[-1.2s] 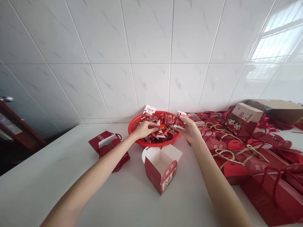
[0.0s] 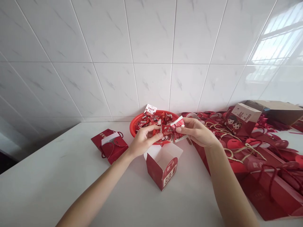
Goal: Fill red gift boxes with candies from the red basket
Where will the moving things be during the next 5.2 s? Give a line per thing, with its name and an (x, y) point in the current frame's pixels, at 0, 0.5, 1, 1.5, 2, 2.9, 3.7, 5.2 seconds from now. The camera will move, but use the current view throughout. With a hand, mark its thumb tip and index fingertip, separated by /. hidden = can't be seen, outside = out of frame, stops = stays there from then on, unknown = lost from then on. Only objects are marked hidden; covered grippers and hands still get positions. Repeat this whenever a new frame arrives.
red gift box with white flaps: (162, 166) (162, 166) (162, 166) (162, 166) (163, 168) (165, 184) (163, 179) (168, 170)
bunch of red and white candy packets: (174, 129) (179, 128) (172, 132) (168, 135) (166, 151) (163, 181) (162, 179) hidden
small orange-red wrapped candy: hidden hidden (160, 153) (161, 163) hidden hidden hidden hidden
left hand: (166, 133)/(166, 131) (163, 139)/(163, 141) (164, 143)/(166, 145) (162, 139)/(163, 141) (150, 173)/(156, 149) (157, 201)/(162, 165) (157, 189)/(161, 153) (170, 167)/(174, 163)
right hand: (177, 129)/(170, 124) (175, 128)/(174, 127) (172, 132)/(166, 129) (170, 133)/(166, 132) (160, 157)/(156, 152) (184, 183)/(175, 162) (176, 179)/(166, 165) (165, 175)/(167, 161)

